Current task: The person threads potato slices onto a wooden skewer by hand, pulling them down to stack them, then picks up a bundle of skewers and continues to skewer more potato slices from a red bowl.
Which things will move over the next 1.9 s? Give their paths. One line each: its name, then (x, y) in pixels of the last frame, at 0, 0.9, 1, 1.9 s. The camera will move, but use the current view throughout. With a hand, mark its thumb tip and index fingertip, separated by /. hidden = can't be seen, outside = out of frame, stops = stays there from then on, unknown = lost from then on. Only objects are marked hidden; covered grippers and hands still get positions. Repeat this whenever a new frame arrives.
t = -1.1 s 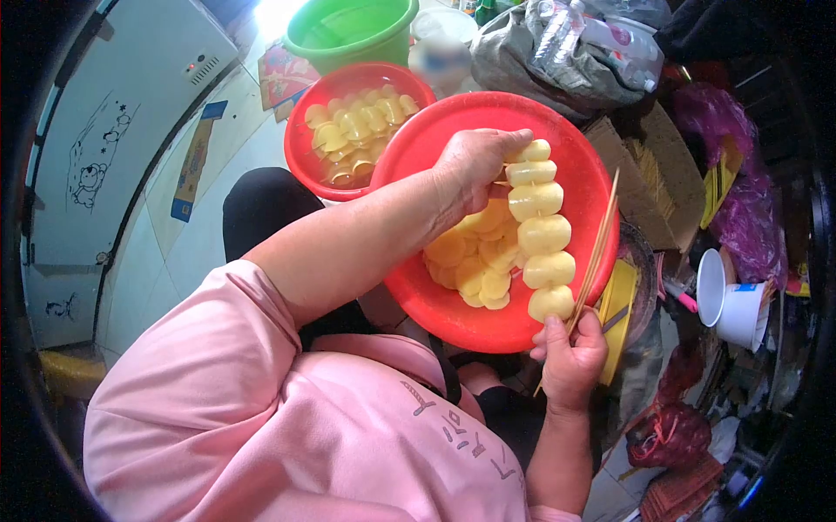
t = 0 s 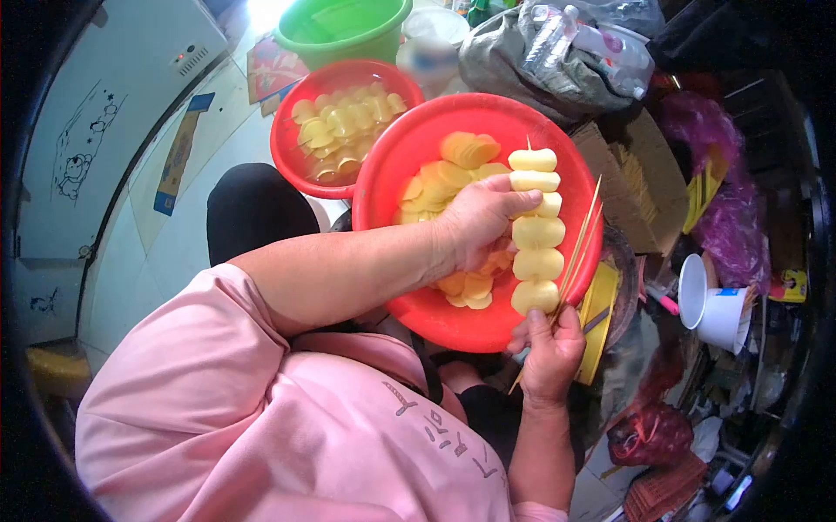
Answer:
wooden skewer threaded with potato slices: (537, 230) (555, 230) (553, 231) (529, 220)
left hand: (540, 193)/(546, 186) (552, 255)/(557, 246) (549, 256)/(554, 249) (529, 210)/(539, 176)

